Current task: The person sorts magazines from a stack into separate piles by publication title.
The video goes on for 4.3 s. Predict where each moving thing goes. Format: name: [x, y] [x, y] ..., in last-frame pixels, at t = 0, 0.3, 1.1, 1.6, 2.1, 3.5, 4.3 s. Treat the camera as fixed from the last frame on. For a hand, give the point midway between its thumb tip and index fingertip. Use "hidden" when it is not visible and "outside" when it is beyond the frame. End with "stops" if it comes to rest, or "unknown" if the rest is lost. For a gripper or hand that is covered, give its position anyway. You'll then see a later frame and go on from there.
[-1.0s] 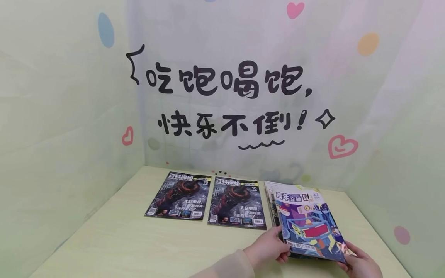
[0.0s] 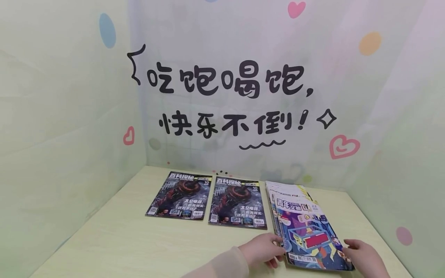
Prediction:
left hand: [277, 246] [261, 230] [216, 212] [207, 213] [205, 216] [202, 216] [200, 216]

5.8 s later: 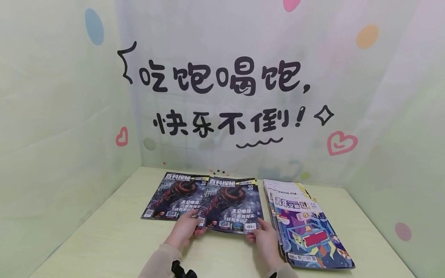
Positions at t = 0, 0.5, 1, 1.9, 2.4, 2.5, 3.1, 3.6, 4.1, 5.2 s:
dark science magazine: [230, 203] [203, 201] [179, 202] [173, 203] stops
left hand: [191, 214] [164, 212] [140, 212] unknown
right hand: [248, 224] [221, 218] [197, 218] [191, 225] [219, 219] [224, 218] [243, 218] [246, 221] [245, 224] [249, 221]

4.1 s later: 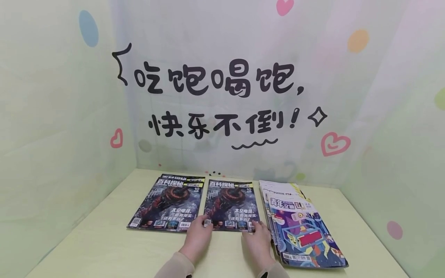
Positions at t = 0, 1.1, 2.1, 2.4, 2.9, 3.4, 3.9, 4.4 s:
dark science magazine: [231, 205] [230, 207] [228, 206] [228, 207] [229, 208] [230, 204] [221, 200] [189, 203]
left hand: [202, 218] [198, 218] [195, 218] [194, 217] [195, 220] [196, 218] [183, 215] [153, 219]
right hand: [241, 224] [244, 222] [249, 224] [247, 225] [250, 225] [249, 224] [238, 221] [209, 220]

